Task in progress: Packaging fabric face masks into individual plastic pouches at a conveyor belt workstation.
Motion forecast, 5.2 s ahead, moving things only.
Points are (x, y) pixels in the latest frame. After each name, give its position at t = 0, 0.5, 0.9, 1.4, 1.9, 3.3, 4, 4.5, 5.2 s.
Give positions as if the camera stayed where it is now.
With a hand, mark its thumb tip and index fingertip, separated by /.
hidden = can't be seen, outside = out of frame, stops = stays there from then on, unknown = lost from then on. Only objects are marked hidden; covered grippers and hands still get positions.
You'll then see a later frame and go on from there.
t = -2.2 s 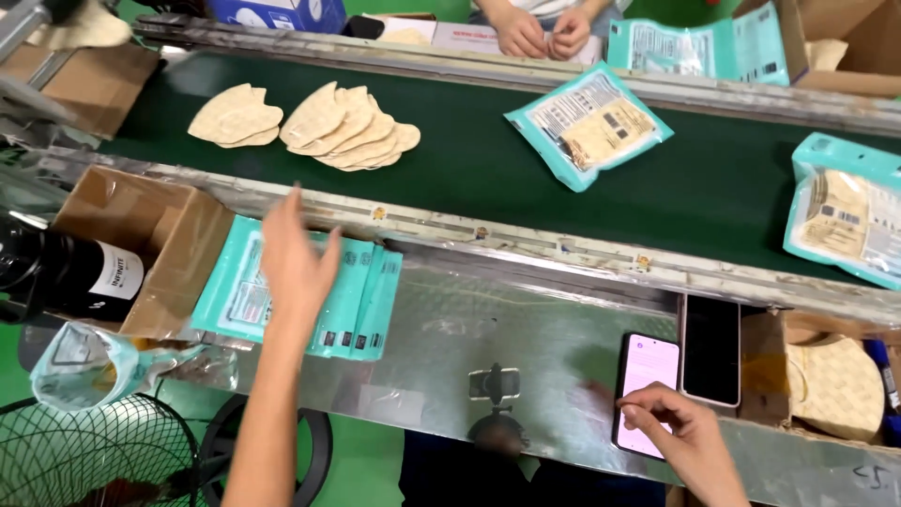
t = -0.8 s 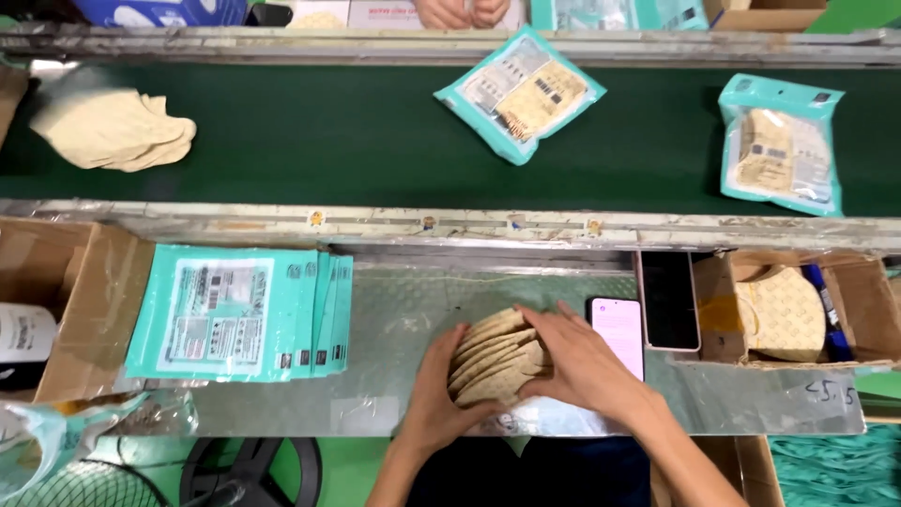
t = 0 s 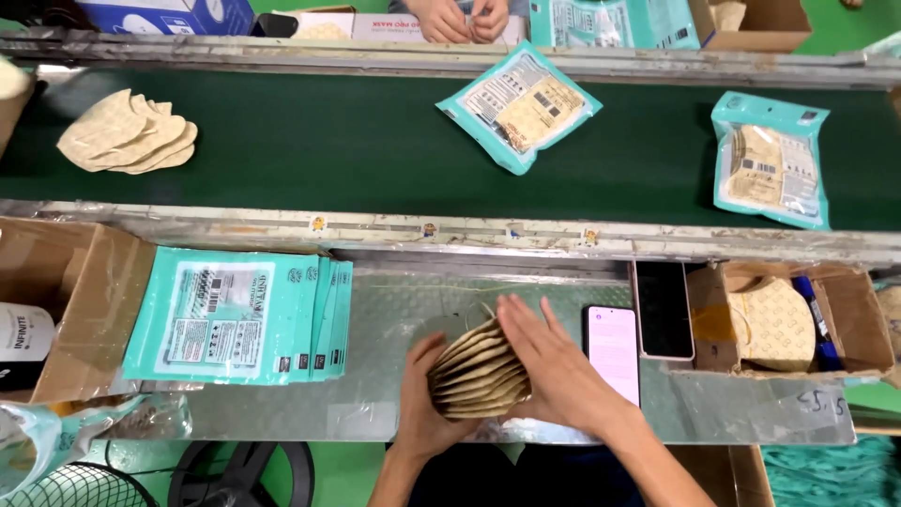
stack of beige face masks: (479, 372) (482, 386) (473, 374) (499, 367) (496, 392) (544, 398) (533, 410) (530, 403) (506, 360)
teal plastic pouch: (222, 315) (222, 315) (222, 315) (213, 314) (414, 351) (466, 335) (451, 351) (453, 343) (477, 302)
left hand: (492, 410)/(447, 344) (475, 395)/(463, 367) (322, 333)/(309, 318) (252, 322)/(244, 320) (457, 398)/(450, 380) (502, 375)/(498, 356) (516, 373)/(516, 355) (524, 374)/(524, 354) (508, 369)/(490, 342)
right hand: (503, 421)/(500, 306) (502, 402)/(484, 316) (488, 377)/(498, 366) (509, 367)/(538, 372) (505, 388)/(492, 363) (526, 390)/(516, 378) (517, 387)/(505, 380) (528, 373)/(535, 391) (522, 370)/(506, 353)

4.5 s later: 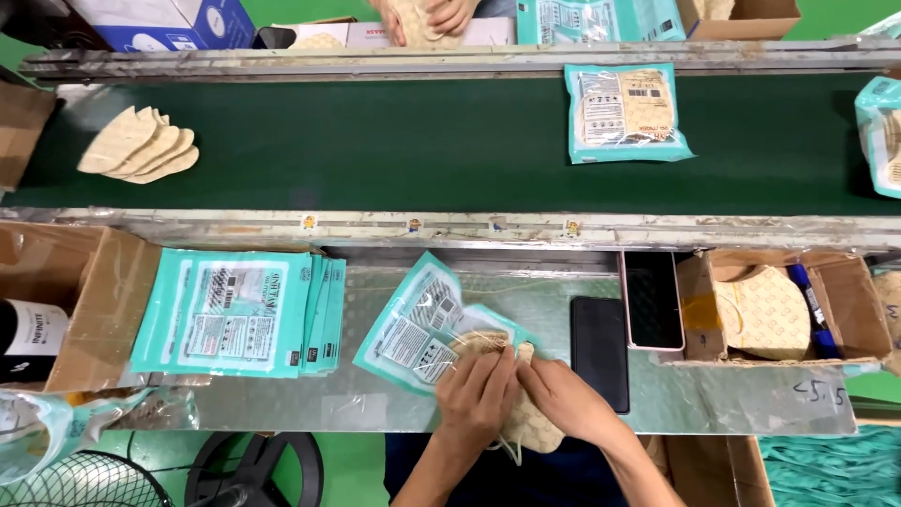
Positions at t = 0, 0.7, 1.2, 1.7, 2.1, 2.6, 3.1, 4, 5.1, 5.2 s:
stack of beige face masks: (512, 392) (482, 344) (500, 283) (497, 279) (454, 277) (540, 394) (507, 396) (502, 404) (467, 390) (473, 377)
teal plastic pouch: (436, 335) (455, 292) (485, 299) (484, 294) (453, 298) (542, 386) (521, 389) (514, 406) (501, 374) (503, 363)
left hand: (511, 365)/(508, 346) (493, 360)/(474, 334) (483, 373)/(497, 371) (488, 377)/(503, 388) (471, 366)/(487, 358) (520, 393)/(472, 330) (514, 364)/(515, 361) (518, 401)/(515, 388) (443, 340)/(463, 344) (445, 340)/(458, 341)
right hand: (520, 367)/(528, 386) (512, 364)/(497, 348) (513, 335)/(508, 316) (511, 338)/(509, 318) (551, 372)/(537, 357) (603, 377)/(578, 359) (536, 384)/(540, 356) (538, 409)/(542, 389) (572, 343)/(560, 329) (574, 336)/(565, 330)

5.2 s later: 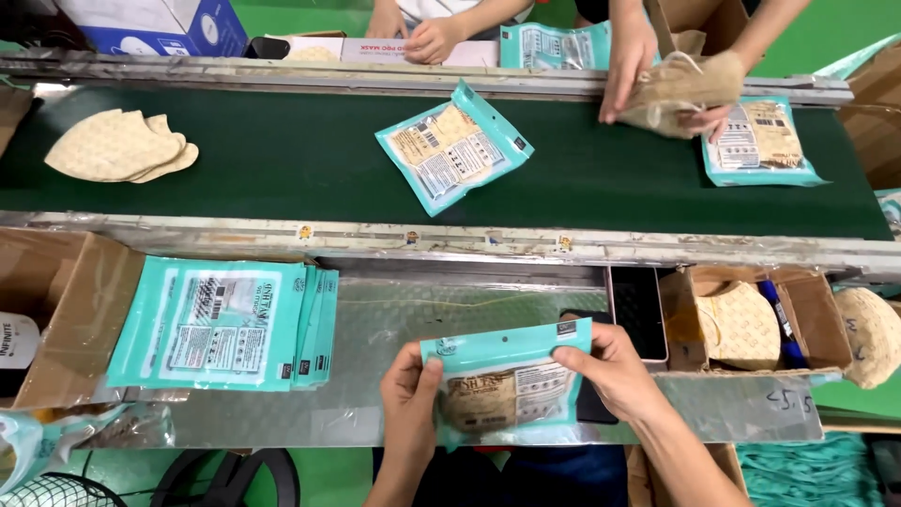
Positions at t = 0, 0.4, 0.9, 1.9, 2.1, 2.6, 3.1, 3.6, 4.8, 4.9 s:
stack of beige face masks: (490, 396) (505, 355) hidden hidden hidden (384, 467) (646, 137) stops
teal plastic pouch: (507, 382) (512, 344) (518, 368) (519, 407) (413, 475) (415, 432) (650, 142) stops
stack of beige face masks: (121, 146) (121, 146) (121, 146) (121, 146) (121, 146) (121, 146) (121, 146) (121, 146) (465, 353) (466, 354)
left hand: (434, 356)/(446, 358) (451, 368)/(450, 355) (495, 395)/(499, 382) (479, 408)/(467, 404) (411, 429)/(397, 431) (339, 370)/(353, 374) (377, 352)/(374, 348) (286, 201)/(217, 144) (443, 379)/(400, 294) (453, 396)/(435, 317)
right hand: (560, 355)/(551, 349) (563, 353)/(560, 344) (534, 403)/(528, 363) (545, 422)/(556, 397) (498, 436)/(493, 407) (491, 367)/(487, 350) (687, 229)/(718, 207) (596, 291)/(593, 280) (508, 365)/(504, 322) (508, 375)/(494, 312)

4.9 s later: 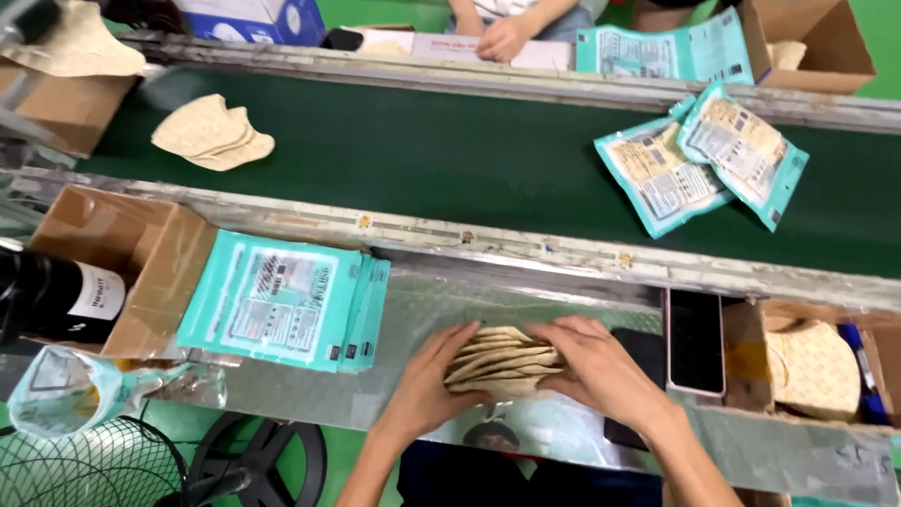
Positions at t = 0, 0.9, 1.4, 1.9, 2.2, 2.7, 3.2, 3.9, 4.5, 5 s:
stack of beige face masks: (503, 362) (525, 383) (511, 370) (509, 360) (513, 370) (536, 390) (549, 399) (556, 409) (527, 422) (549, 399)
teal plastic pouch: (270, 300) (270, 300) (270, 300) (270, 300) (270, 300) (270, 300) (256, 303) (258, 300) (448, 357) (461, 336)
left hand: (485, 402)/(475, 321) (514, 424)/(491, 340) (520, 407)/(497, 346) (522, 393)/(490, 327) (521, 388)/(503, 341) (325, 328)/(302, 311) (309, 332)/(303, 313) (318, 329)/(314, 320) (495, 407)/(481, 389) (513, 388)/(509, 376)
right hand: (543, 388)/(534, 323) (572, 400)/(549, 317) (531, 433)/(528, 315) (520, 427)/(526, 306) (527, 424)/(525, 311) (543, 389)/(577, 390) (550, 392)/(556, 381) (559, 399)/(553, 378) (532, 419)/(523, 398) (542, 398)/(538, 384)

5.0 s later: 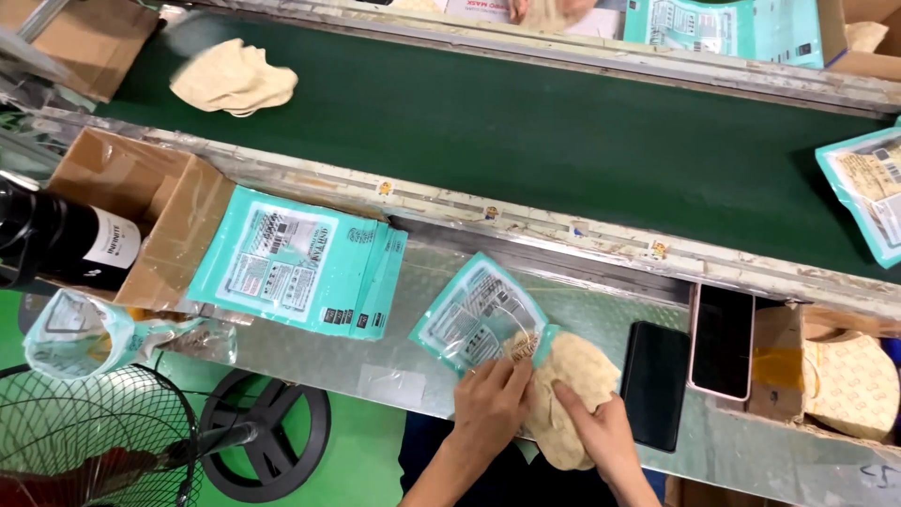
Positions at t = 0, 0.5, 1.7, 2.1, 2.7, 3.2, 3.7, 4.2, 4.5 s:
stack of beige face masks: (566, 394) (547, 396) (534, 398) (514, 367) (541, 297) (535, 290) (510, 294) (498, 309) (570, 449)
teal plastic pouch: (481, 321) (469, 318) (468, 328) (501, 293) (526, 310) (520, 306) (506, 313) (512, 324) (588, 449)
left hand: (529, 379)/(527, 366) (529, 374)/(528, 354) (539, 397)/(552, 373) (531, 380)/(529, 362) (515, 370)/(513, 346) (518, 378)/(519, 376) (533, 387)/(538, 381) (559, 407)/(563, 397) (542, 421)/(531, 356)
right hand: (557, 392)/(554, 376) (560, 384)/(535, 384) (541, 379)/(538, 382) (545, 373)/(547, 388) (558, 350)/(553, 333) (544, 340)/(541, 325) (535, 351)/(530, 334) (541, 367)/(545, 356) (607, 427)/(604, 408)

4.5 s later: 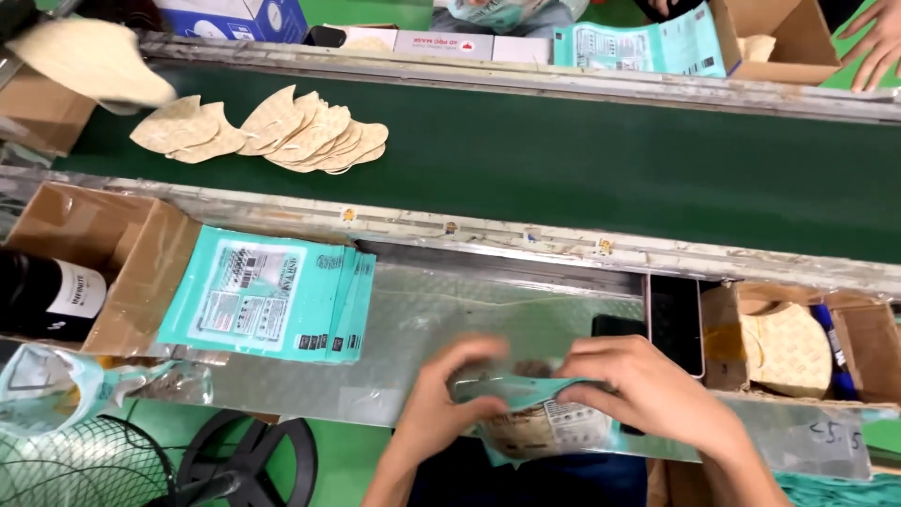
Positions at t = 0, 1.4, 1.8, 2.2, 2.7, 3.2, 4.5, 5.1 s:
stack of beige face masks: (535, 425) hidden hidden hidden hidden (703, 426) hidden hidden
teal plastic pouch: (543, 415) (596, 462) (629, 453) (668, 441) (730, 424) (734, 430) (698, 446) (646, 422)
left hand: (508, 405)/(491, 344) (558, 443)/(561, 436) unknown
right hand: (565, 399)/(561, 383) (638, 485)/(652, 467) (628, 493)/(622, 472) (620, 493)/(627, 485) (774, 444)/(799, 432) (825, 460)/(843, 432) (733, 494)/(751, 476) (843, 506)/(840, 479)

